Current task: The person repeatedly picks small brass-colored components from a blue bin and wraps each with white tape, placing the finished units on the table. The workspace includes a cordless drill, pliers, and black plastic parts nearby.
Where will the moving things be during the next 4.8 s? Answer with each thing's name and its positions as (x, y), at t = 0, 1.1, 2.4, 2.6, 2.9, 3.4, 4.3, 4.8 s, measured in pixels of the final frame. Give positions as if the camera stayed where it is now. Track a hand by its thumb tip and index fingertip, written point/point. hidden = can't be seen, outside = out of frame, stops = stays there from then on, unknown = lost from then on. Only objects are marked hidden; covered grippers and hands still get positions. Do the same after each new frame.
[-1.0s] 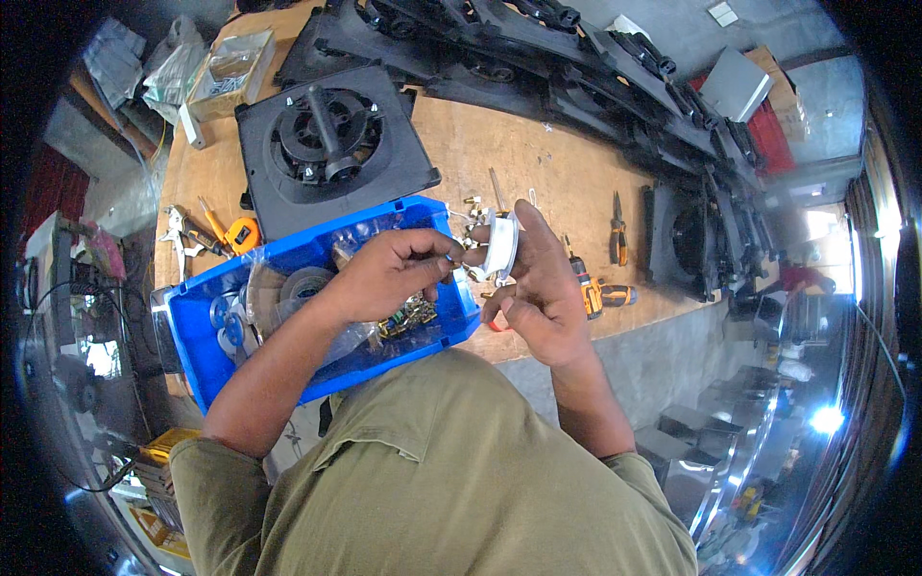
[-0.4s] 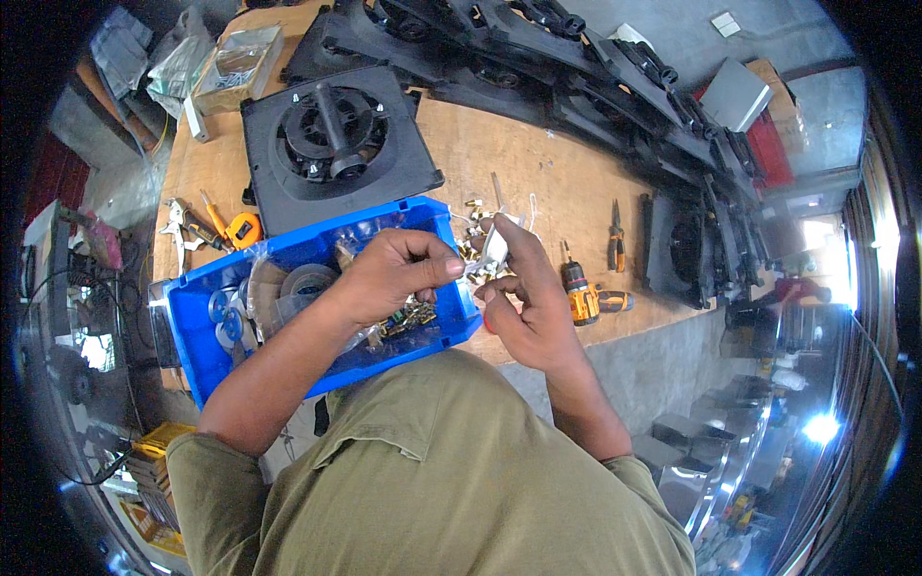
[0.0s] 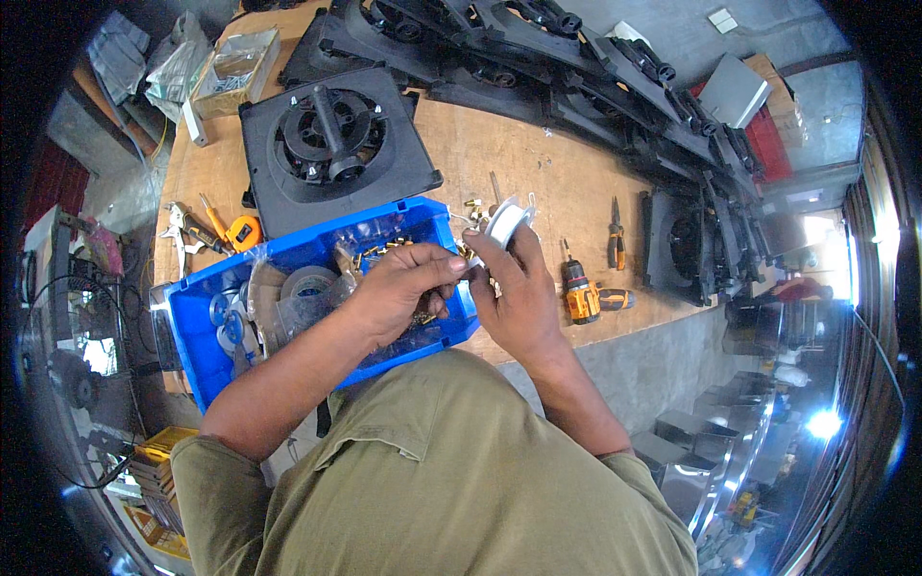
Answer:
white thread-seal tape roll: (503, 226) (506, 228) (467, 273) (464, 280) (463, 286) (499, 238) (441, 291) (499, 247)
small brass fitting: (470, 269) (465, 276) (450, 255) (446, 248) (437, 256) (428, 240) (403, 199) (412, 216)
left hand: (459, 259)/(462, 276) (457, 264)/(460, 273) (442, 253)/(429, 250) (435, 249)/(423, 249) (412, 245)/(400, 241) (431, 258)/(413, 243) (392, 197)/(373, 199) (433, 255)/(420, 248)
right hand: (477, 273)/(467, 235) (475, 277)/(472, 262) (464, 297)/(465, 241) (458, 309)/(462, 244) (456, 322)/(455, 235) (498, 276)/(487, 181) (443, 303)/(436, 239) (525, 268)/(530, 152)

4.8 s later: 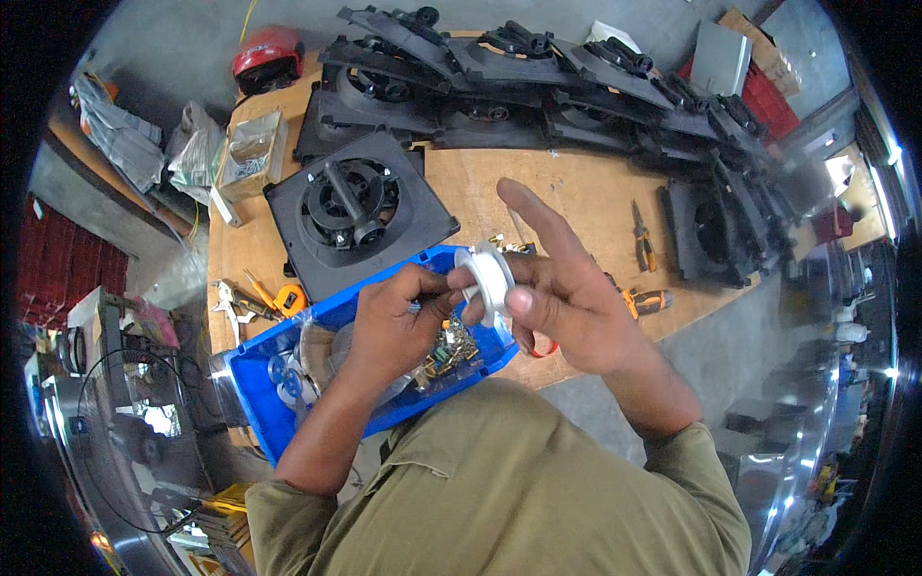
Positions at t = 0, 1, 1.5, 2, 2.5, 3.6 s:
white thread-seal tape roll: (490, 282) (472, 307) (459, 268) (486, 259) (522, 236) (551, 300)
small brass fitting: (424, 267) (444, 288) (455, 291) (448, 277) hidden hidden
left hand: (452, 297)/(439, 293) (446, 292)/(432, 288) (445, 297)/(434, 295) (437, 283)/(428, 260) (488, 237)/(477, 224) (459, 213)/(449, 197)
right hand: (511, 297)/(504, 193) (499, 300)/(472, 221) (465, 285)/(449, 239) (464, 296)/(457, 280) (493, 259)/(495, 252) (548, 320)/(549, 315)

